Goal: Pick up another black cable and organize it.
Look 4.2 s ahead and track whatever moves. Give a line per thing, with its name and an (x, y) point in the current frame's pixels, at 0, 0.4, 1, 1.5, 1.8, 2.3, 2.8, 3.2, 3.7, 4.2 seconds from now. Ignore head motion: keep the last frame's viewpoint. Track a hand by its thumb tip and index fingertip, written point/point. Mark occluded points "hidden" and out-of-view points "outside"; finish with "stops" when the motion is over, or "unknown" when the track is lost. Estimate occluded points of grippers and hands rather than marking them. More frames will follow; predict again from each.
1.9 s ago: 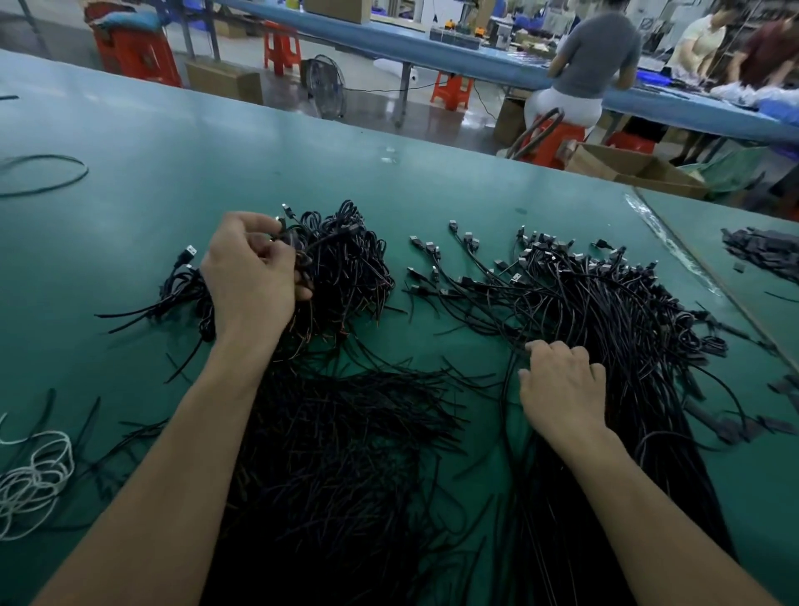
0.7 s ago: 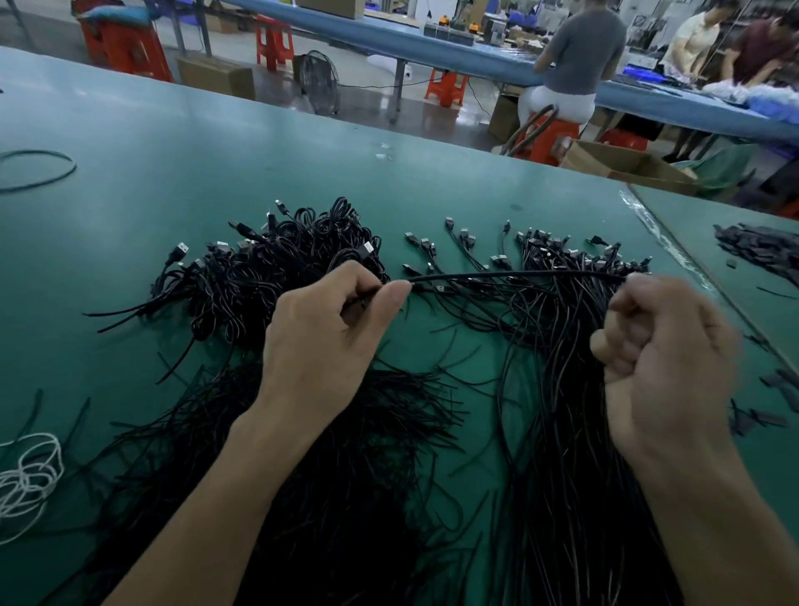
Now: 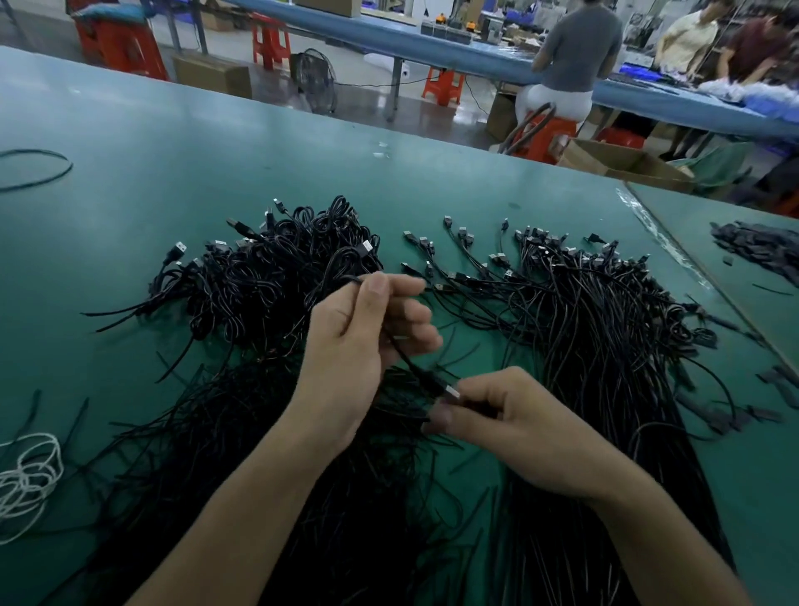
black USB cable: (406, 356) (389, 369) (383, 372) (389, 385) (398, 368) (382, 380) (437, 404) (435, 410) (413, 387) (381, 366)
left hand: (384, 280)/(432, 297) (358, 265)/(406, 291) (356, 275)/(394, 271) (415, 279)/(407, 347) (410, 298)/(446, 293) (428, 291)/(422, 355) (460, 344)/(467, 417) (473, 338)/(431, 425) (423, 317)/(455, 390) (375, 289)/(388, 357)
right hand: (428, 408)/(427, 434) (462, 389)/(458, 414) (438, 426)/(435, 448) (451, 344)/(435, 373) (418, 398)/(440, 442) (460, 331)/(441, 359) (452, 387)/(458, 399) (456, 377)/(470, 377) (507, 293)/(465, 329) (453, 388)/(460, 411)

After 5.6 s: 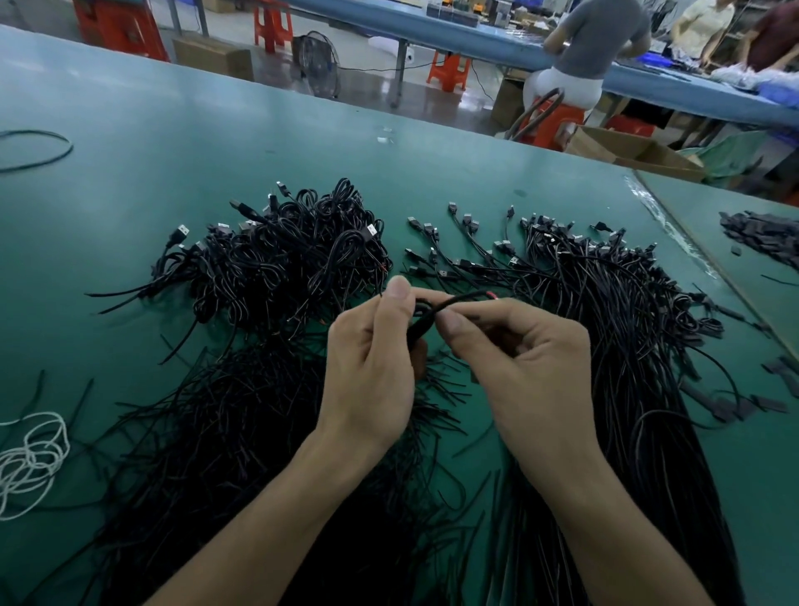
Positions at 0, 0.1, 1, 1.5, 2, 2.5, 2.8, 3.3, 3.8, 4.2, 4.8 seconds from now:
black USB cable: (419, 327) (413, 326) (406, 388) (423, 382) (443, 412) (433, 389) (467, 319) (460, 341) (466, 328) (450, 352) (444, 345)
left hand: (399, 273)/(462, 303) (386, 277)/(453, 294) (437, 344)/(424, 383) (449, 361)/(454, 381) (460, 395)/(474, 414) (454, 369)/(494, 369) (468, 331)/(471, 315) (430, 300)/(454, 311) (460, 346)/(440, 348) (432, 297)/(469, 345) (458, 317)/(472, 345)
right hand: (443, 314)/(441, 307) (438, 320)/(442, 315) (427, 375)/(421, 370) (450, 371)/(448, 359) (452, 397)/(448, 394) (454, 361)/(459, 362) (477, 327)/(499, 325) (468, 351)/(498, 346) (461, 341)/(503, 337) (453, 361)/(500, 354) (450, 354)/(497, 360)

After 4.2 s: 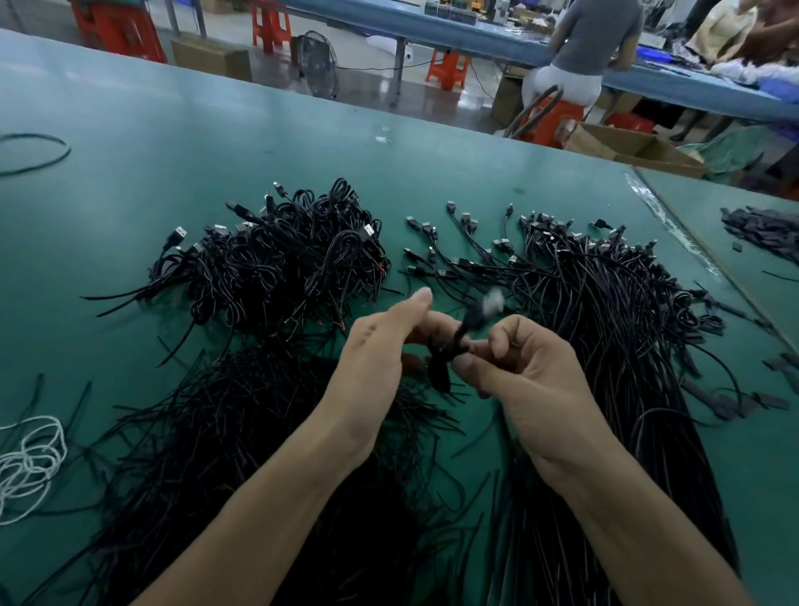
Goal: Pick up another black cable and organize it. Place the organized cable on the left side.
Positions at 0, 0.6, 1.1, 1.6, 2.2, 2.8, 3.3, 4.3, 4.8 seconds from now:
black USB cable: (447, 354) (441, 346) (336, 224) (333, 252) stops
black USB cable: hidden hidden hidden (517, 361) (515, 345) (482, 276) (477, 264) (401, 353) (410, 342)
left hand: (430, 297)/(467, 345) (456, 318)/(471, 345) (358, 231)/(343, 213) (337, 209)/(323, 222) (456, 350)/(463, 304) (418, 258)/(402, 271) (382, 230)/(364, 271) (391, 251)/(442, 264) (439, 269)/(449, 351)
right hand: (452, 362)/(499, 354) (449, 355)/(496, 361) (497, 351)/(512, 337) (520, 364)/(531, 372) (503, 325)/(501, 336) (572, 292)/(599, 345) (592, 296)/(600, 336) (417, 380)/(411, 405) (450, 316)/(436, 357)

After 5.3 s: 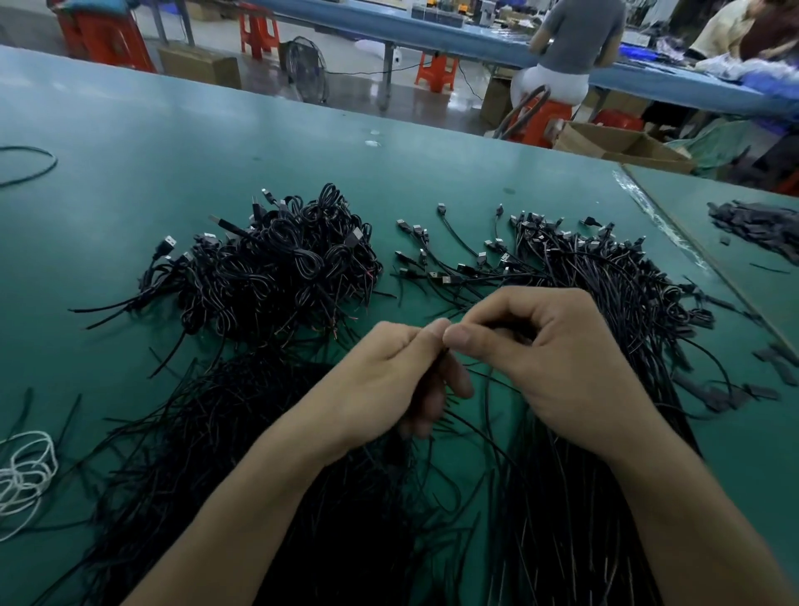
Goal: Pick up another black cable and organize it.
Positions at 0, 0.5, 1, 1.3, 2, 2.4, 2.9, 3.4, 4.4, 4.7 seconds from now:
black USB cable: (431, 375) (387, 341) (424, 377) (434, 404) (381, 350) (371, 346) (382, 335) (422, 349) (402, 379) (424, 389)
left hand: (444, 313)/(456, 390) (386, 269)/(427, 267) (465, 320)/(421, 401) (455, 333)/(427, 405) (378, 272)/(385, 349) (351, 266)/(380, 341) (381, 292)/(408, 349) (429, 309)/(469, 306) (421, 301)/(415, 378) (439, 351)/(427, 397)
right hand: (444, 330)/(453, 343) (413, 394)/(401, 419) (453, 361)/(469, 353) (445, 357)/(458, 353) (449, 373)/(451, 370) (451, 381)/(449, 392) (481, 385)/(461, 371) (444, 351)/(453, 316) (440, 394)/(411, 399) (454, 374)/(428, 368)

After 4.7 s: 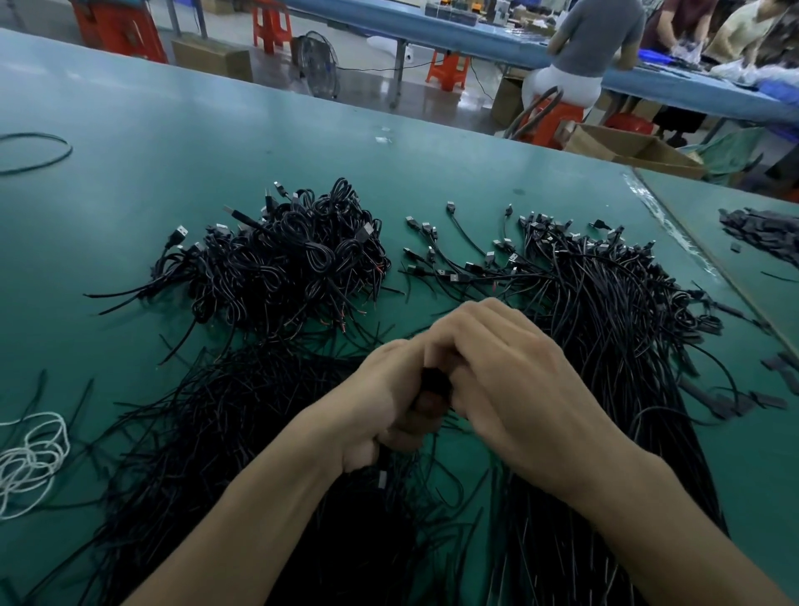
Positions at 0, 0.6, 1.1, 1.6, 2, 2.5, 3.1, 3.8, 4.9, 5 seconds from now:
black USB cable: (431, 385) (438, 403) (440, 412) (438, 368) (452, 319) (460, 309) (445, 353) (433, 360) (313, 223) (298, 210)
left hand: (446, 348)/(433, 393) (478, 396)/(481, 427) (470, 412)/(488, 424) (463, 332)/(483, 339) (448, 294)/(477, 280) (488, 362)/(484, 346) (420, 286)/(482, 332) (458, 315)/(477, 345) (340, 236)/(338, 206) (337, 237)/(324, 202)
right hand: (460, 371)/(435, 364) (446, 376)/(427, 341) (446, 381)/(454, 387) (466, 334)/(472, 342) (469, 313)/(456, 337) (470, 316)/(468, 336) (456, 339)/(454, 358) (446, 355)/(442, 366) (468, 324)/(467, 291) (460, 318)/(465, 302)

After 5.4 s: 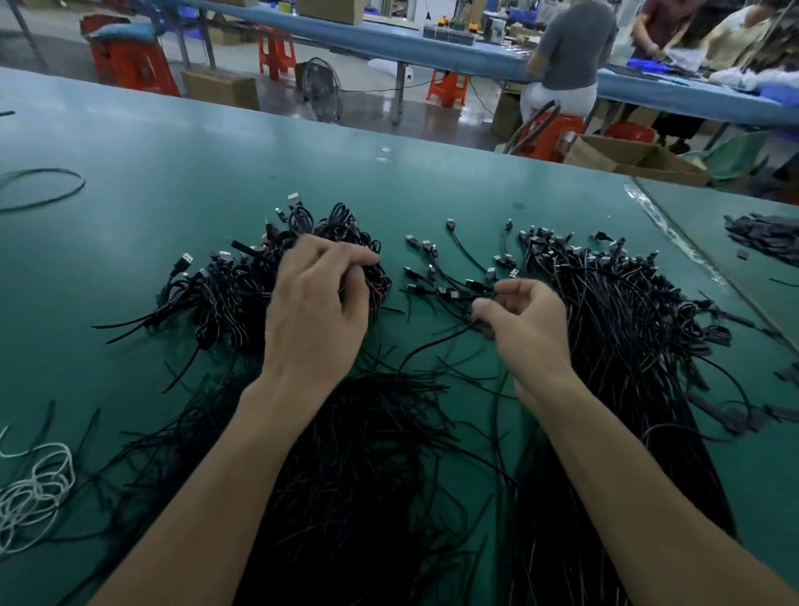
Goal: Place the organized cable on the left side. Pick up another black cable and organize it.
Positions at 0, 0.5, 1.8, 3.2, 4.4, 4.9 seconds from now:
black USB cable: (474, 325) (461, 323) (444, 366) (418, 370) (429, 391) (395, 352)
left hand: (354, 269)/(369, 251) (449, 328)/(424, 348) (446, 319)/(470, 401) (422, 296)/(462, 298) (437, 323)/(462, 398) (400, 293)/(406, 366)
right hand: (476, 298)/(496, 285) (492, 320)/(489, 311) (451, 333)/(454, 352) (429, 414)/(419, 434) (463, 316)/(462, 330) (455, 412)/(465, 418)

